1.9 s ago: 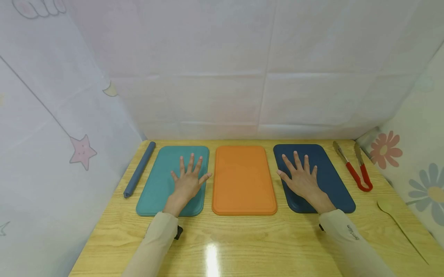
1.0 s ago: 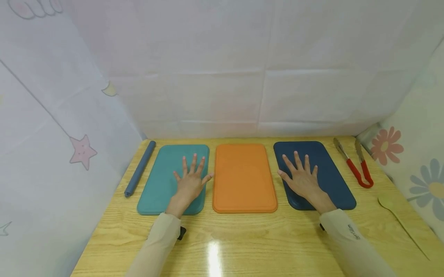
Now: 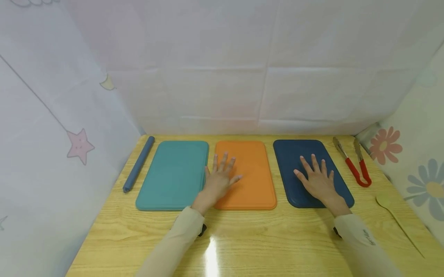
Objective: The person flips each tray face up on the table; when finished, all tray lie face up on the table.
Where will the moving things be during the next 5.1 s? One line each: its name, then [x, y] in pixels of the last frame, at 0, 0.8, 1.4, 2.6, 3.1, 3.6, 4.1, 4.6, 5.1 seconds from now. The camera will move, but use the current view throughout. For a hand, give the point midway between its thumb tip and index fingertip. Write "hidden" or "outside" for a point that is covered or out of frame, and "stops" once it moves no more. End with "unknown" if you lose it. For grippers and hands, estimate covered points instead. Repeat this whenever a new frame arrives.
left hand: [233, 167] [258, 169] [270, 174] [287, 179] stops

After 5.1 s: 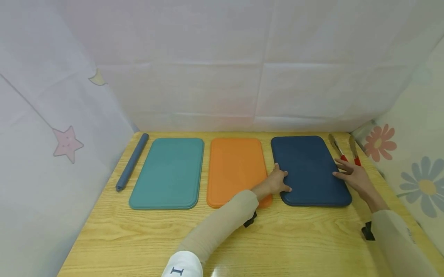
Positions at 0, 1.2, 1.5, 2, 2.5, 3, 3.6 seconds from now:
navy blue tray: [309, 170] [313, 165] [314, 163] [315, 163] [313, 161] stops
left hand: [284, 181] [285, 179] [285, 179] [288, 180] [290, 183] [292, 187] [298, 190]
right hand: [328, 165] [335, 155] [334, 152] [334, 148] [332, 141] [331, 139] [324, 132]

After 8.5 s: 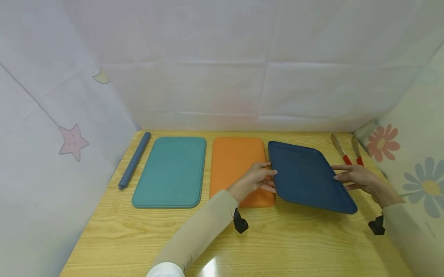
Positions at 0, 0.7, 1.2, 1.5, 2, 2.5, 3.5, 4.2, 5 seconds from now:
navy blue tray: [308, 175] [315, 176] stops
left hand: [269, 167] [276, 173] [278, 172] [277, 172] [278, 173] [279, 176] [219, 154] [212, 165] [213, 170]
right hand: [326, 171] [334, 168] [334, 167] [334, 168] [335, 168] [336, 165] [284, 159] [258, 164] [257, 165]

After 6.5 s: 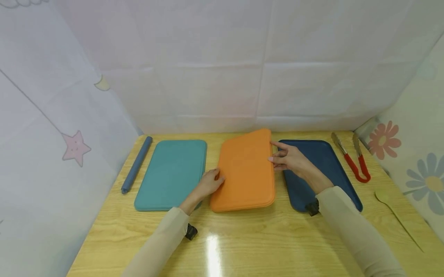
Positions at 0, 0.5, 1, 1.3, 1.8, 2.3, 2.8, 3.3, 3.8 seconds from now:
orange tray: [245, 171] [246, 172] [250, 170] [253, 168] [251, 164] [248, 160] [245, 157] stops
left hand: [216, 173] [219, 187] [226, 202] [229, 202] [230, 198] [235, 193] [239, 176] [240, 164] [239, 163]
right hand: [264, 150] [266, 149] [267, 143] [266, 139] [260, 132] [249, 127] [244, 124] [242, 124] [237, 126]

